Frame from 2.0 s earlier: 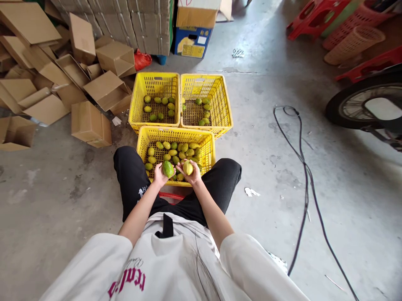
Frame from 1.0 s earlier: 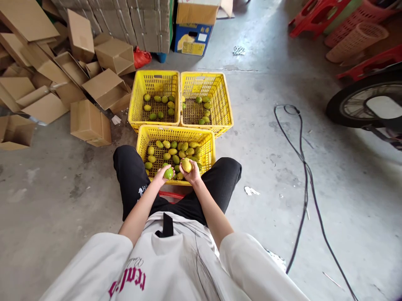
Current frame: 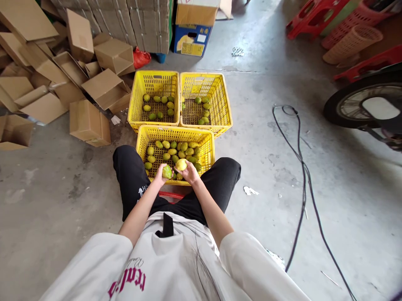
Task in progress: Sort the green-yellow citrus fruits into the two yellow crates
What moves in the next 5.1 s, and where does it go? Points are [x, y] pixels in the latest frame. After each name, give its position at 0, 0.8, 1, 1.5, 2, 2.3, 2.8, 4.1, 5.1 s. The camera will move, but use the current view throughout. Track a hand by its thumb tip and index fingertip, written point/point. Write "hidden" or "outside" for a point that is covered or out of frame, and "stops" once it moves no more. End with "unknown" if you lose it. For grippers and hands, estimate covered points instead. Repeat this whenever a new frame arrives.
right hand: [184, 160]/[184, 160] [191, 160]/[189, 160] [192, 162]/[190, 158] [187, 159]/[187, 160] stops

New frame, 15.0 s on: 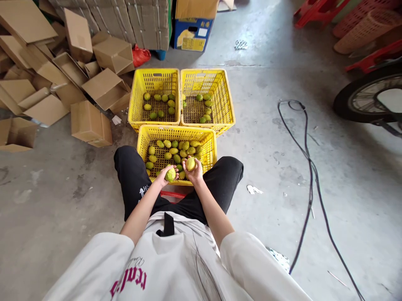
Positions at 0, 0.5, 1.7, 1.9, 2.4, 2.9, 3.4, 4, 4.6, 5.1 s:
right hand: [193, 157]/[191, 158] [190, 161]/[188, 159] [188, 163]/[187, 158] [185, 160]/[185, 160] [187, 160]/[187, 160] [189, 160]/[188, 158] [190, 159]/[189, 159] stops

